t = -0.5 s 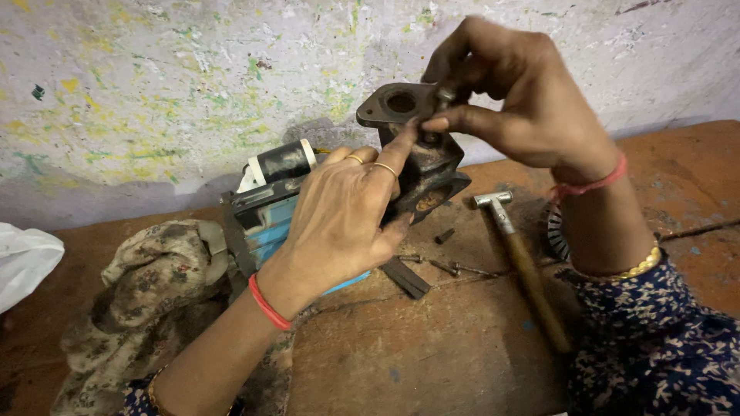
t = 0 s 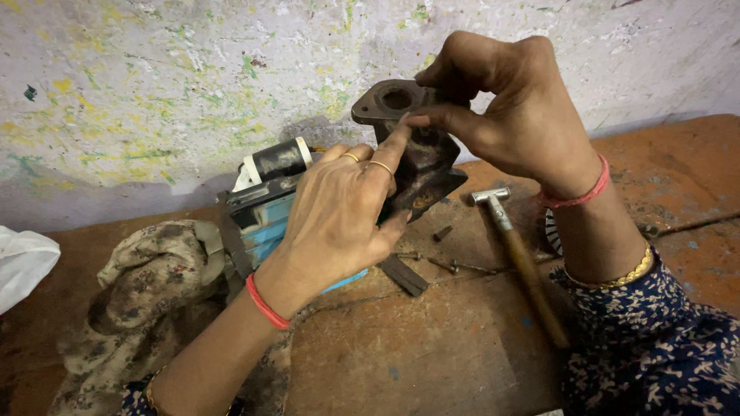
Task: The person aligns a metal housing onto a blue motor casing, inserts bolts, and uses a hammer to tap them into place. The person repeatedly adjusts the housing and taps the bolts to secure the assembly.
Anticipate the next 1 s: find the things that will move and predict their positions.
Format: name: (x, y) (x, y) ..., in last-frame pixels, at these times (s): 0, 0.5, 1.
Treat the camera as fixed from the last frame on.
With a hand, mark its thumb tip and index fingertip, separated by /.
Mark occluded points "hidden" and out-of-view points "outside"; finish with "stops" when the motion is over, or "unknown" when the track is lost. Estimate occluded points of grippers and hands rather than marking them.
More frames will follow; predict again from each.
short metal bolt: (449, 164) (458, 200) (464, 224)
left hand: (402, 218)/(398, 122) (402, 217)/(401, 110) (373, 214)/(390, 111)
right hand: (416, 119)/(434, 95) (481, 163)/(478, 150) (473, 234)/(460, 220)

